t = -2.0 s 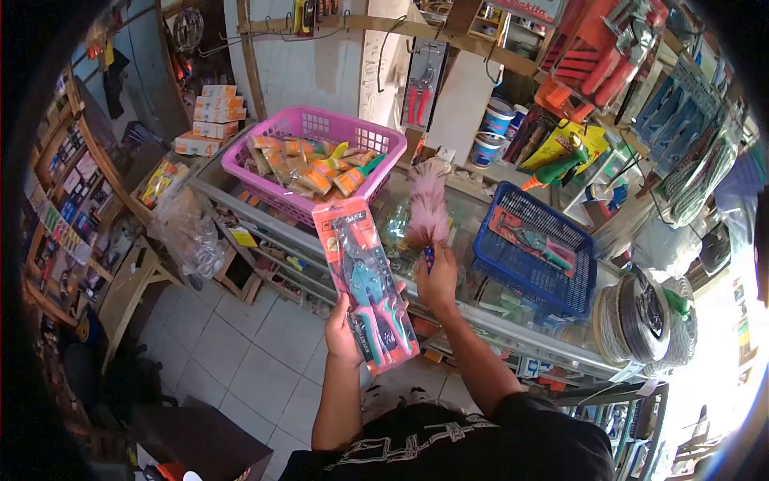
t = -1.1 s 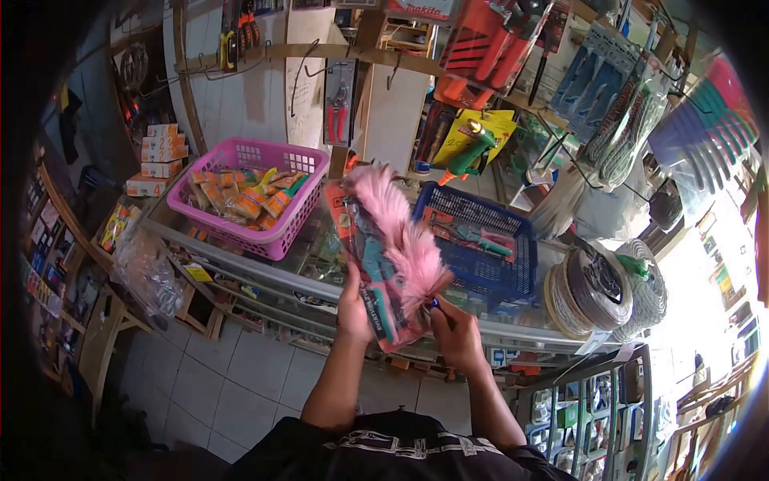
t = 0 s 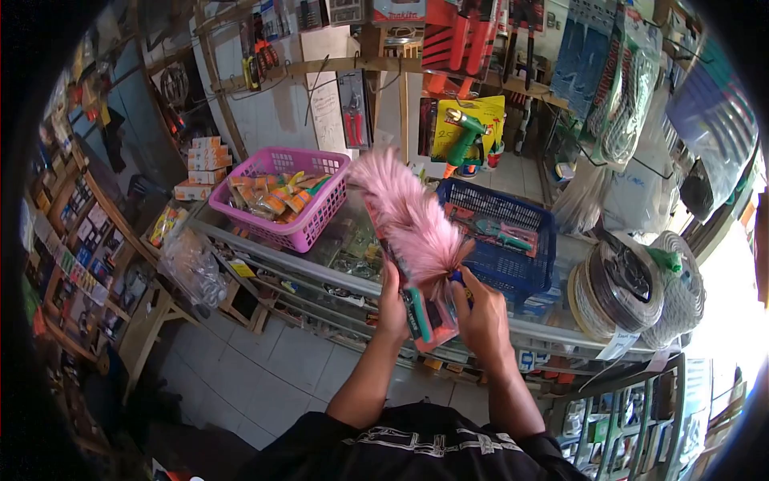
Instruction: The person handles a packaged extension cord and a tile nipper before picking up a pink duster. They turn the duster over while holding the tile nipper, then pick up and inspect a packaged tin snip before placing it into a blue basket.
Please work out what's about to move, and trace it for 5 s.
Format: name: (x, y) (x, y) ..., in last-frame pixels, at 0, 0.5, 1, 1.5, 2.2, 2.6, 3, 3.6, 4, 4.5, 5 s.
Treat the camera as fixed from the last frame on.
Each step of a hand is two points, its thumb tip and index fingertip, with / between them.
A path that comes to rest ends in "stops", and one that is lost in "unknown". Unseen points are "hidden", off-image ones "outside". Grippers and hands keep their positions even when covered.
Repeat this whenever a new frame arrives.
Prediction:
pink feather duster: (412, 222) (441, 207) (397, 265) (396, 300) (396, 263) (422, 231) (431, 250) (439, 222) (454, 213) (446, 226) (411, 287)
teal-handled snips in orange package: (406, 279) (389, 264) (392, 231) (382, 229) (413, 231) (415, 290) (390, 264) (448, 301) (427, 259) (405, 267) (370, 219)
left hand: (377, 263)/(410, 248) (356, 260)/(398, 247) (369, 252)/(404, 244) (362, 225)/(394, 220) (379, 263)/(405, 251) (384, 264)/(417, 254) (364, 260)/(393, 246) (425, 255)/(418, 216) (389, 262)/(407, 233) (371, 266)/(407, 250) (327, 229)/(375, 201)
right hand: (456, 293)/(461, 276) (478, 286)/(482, 274) (469, 309)/(473, 295) (470, 335)/(470, 323) (470, 302)/(473, 289) (477, 296)/(480, 292) (479, 316)/(479, 314) (434, 338)/(465, 294) (457, 344)/(456, 305) (471, 309)/(476, 306) (476, 331)/(477, 321)

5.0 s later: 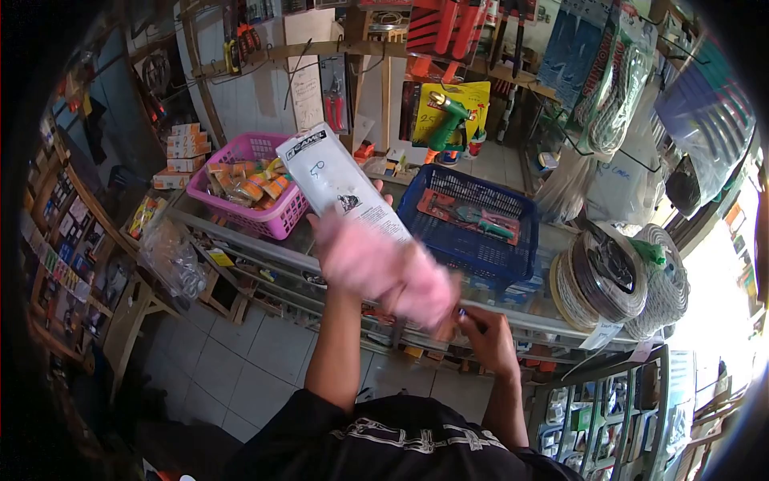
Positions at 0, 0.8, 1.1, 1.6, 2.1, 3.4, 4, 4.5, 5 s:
pink feather duster: (390, 274) (399, 249) (379, 270) (363, 265) (369, 263) (438, 224) (416, 325) (411, 257) (358, 197)
teal-handled snips in orange package: (348, 204) (345, 220) (347, 207) (366, 223) (380, 237) (409, 258) (423, 241) (424, 278) (339, 259)
left hand: (304, 215)/(354, 185) (321, 231)/(356, 206) (312, 234)/(362, 205) (328, 245)/(386, 224) (348, 268)/(383, 252) (384, 265)/(414, 259) (382, 246)/(438, 222) (407, 301)/(421, 277) (327, 268)/(343, 256)
right hand: (458, 320)/(458, 309) (448, 319)/(449, 314) (439, 327)/(437, 324) (434, 311)/(435, 305) (450, 289)/(451, 282) (486, 298)/(484, 296) (485, 337)/(481, 331) (474, 304)/(472, 301) (393, 258)/(394, 276)

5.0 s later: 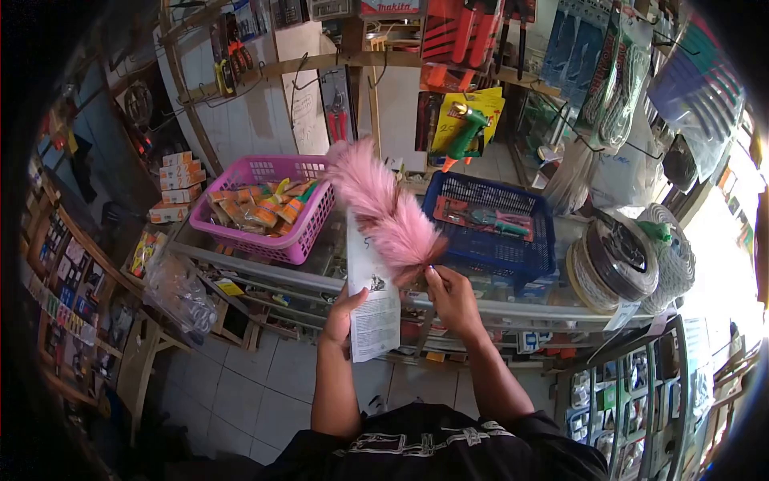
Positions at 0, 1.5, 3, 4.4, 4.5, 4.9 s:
teal-handled snips in orange package: (373, 279) (350, 261) (418, 206) (603, 221) (601, 219) (586, 209)
black wire display hook: hidden (501, 139) (501, 139) (579, 142) (573, 133) (552, 99)
left hand: (364, 290)/(375, 274) (342, 268)/(355, 254) (417, 235)/(389, 191) (598, 147)/(590, 140) (598, 137)/(587, 131) (580, 106)/(569, 110)
right hand: (429, 271)/(430, 288) (383, 272)/(391, 254) (428, 253)/(427, 233) (599, 243)/(602, 232) (598, 241)/(600, 230) (583, 233)/(586, 221)

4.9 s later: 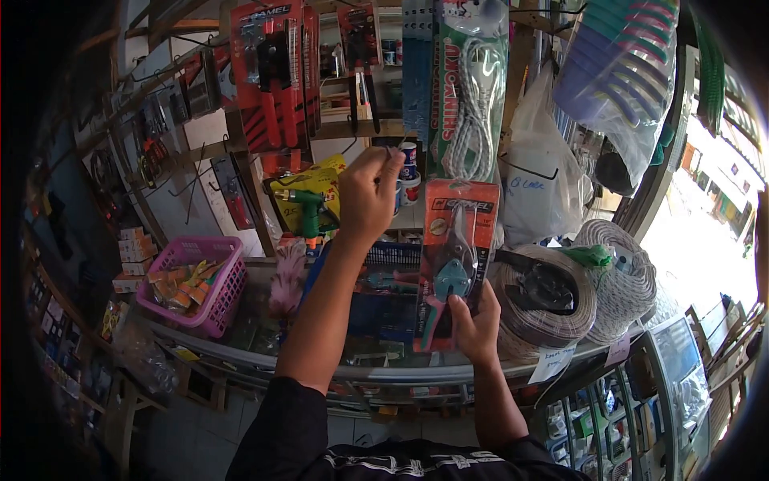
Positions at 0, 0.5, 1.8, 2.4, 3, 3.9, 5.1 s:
teal-handled snips in orange package: (454, 267) (433, 260) (396, 243) (394, 231) (379, 236) (397, 238) (389, 231)
black wire display hook: (396, 149) (396, 167) (386, 165) (385, 171) (360, 187) (399, 183) (385, 156)
left hand: (401, 154)/(397, 161) (387, 176)/(398, 174) (381, 165)/(389, 161) (380, 193)/(374, 177) (371, 213)/(355, 186) (409, 191)/(402, 182) (377, 175)/(380, 164)
right hand: (450, 297)/(457, 280) (428, 290)/(436, 273) (398, 263)/(405, 253) (402, 254)/(411, 244) (390, 258)/(401, 245) (395, 257)/(402, 243) (388, 250)/(397, 237)

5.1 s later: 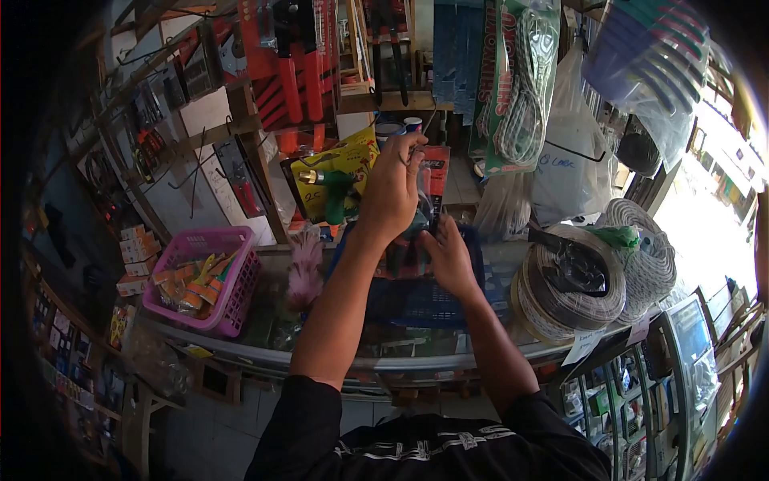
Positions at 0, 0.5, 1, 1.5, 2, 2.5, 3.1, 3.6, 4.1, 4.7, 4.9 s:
teal-handled snips in orange package: (423, 212) (443, 215) (458, 228) (462, 228) (456, 221) (464, 219) (450, 202) (443, 193) (430, 184) (429, 191) (434, 202)
black wire display hook: (425, 130) (451, 167) (475, 172) (475, 172) (478, 174) (470, 167) (455, 159) (447, 158) (441, 147) (445, 149) (450, 153)
left hand: (420, 151)/(420, 140) (447, 174)/(458, 152) (455, 192)/(457, 168) (459, 190)/(456, 171) (465, 168)/(461, 145) (448, 153)/(447, 127) (440, 110)/(440, 112) (433, 101)/(435, 107) (436, 103)/(437, 106) (436, 106)/(439, 109) (429, 109)/(443, 119)
right hand: (423, 233)/(431, 219) (439, 235)/(446, 219) (459, 243)/(466, 227) (472, 237)/(479, 217) (462, 229)/(465, 210) (485, 199)/(489, 180) (471, 181)/(467, 159) (451, 181)/(448, 153) (443, 160)/(429, 140) (440, 172)/(435, 141) (456, 176)/(450, 146)

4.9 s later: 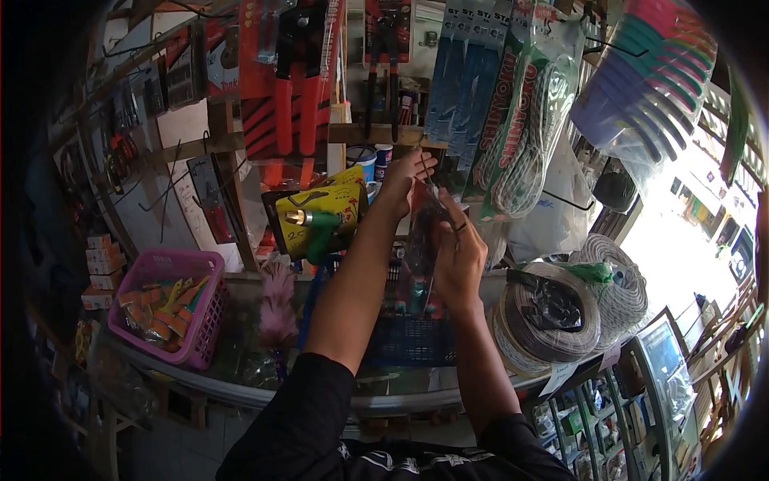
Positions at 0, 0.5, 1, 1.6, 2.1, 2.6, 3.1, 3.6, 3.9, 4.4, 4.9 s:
teal-handled snips in orange package: (422, 247) (441, 259) (441, 265) (445, 259) stops
teal-handled snips in orange package: (407, 303) (407, 303) (407, 303) (407, 303) (407, 303) (362, 301) (361, 305) (358, 305) (342, 316) (258, 347) (185, 407)
black wire display hook: (435, 192) (469, 216) stops
left hand: (418, 146)/(429, 156) (448, 202)/(452, 204) (448, 210)/(447, 203) (401, 271)/(398, 262) (328, 313)/(329, 297) (316, 310)/(316, 292) (313, 309)/(311, 292) (298, 298)/(297, 288) (268, 312)/(275, 296) (245, 350)/(259, 323) (185, 401)/(209, 374)
right hand: (448, 223)/(446, 193) (465, 237)/(474, 215) (466, 236)/(472, 217) (448, 313)/(453, 297) (364, 327)/(360, 303) (368, 320)/(366, 285) (368, 325)/(369, 289) (362, 325)/(355, 288) (343, 337)/(332, 297) (269, 354)/(262, 308) (223, 367)/(232, 359)

